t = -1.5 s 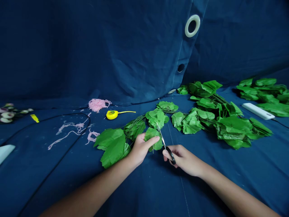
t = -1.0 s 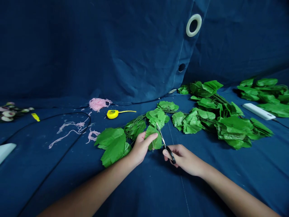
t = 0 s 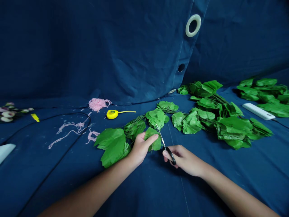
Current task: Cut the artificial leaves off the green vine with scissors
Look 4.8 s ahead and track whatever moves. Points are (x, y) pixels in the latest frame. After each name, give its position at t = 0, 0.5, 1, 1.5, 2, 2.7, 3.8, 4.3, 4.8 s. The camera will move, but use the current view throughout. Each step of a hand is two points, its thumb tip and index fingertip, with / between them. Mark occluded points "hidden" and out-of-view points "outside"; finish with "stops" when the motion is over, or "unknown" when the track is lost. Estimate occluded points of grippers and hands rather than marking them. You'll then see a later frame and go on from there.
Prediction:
left hand: (158, 135)/(157, 136) (157, 135)/(156, 135) (158, 135)/(156, 136) (158, 135)/(157, 136) (159, 136)/(157, 136) (159, 137)/(156, 139) (158, 136)/(158, 137) (159, 137)/(155, 139) (158, 136)/(154, 141)

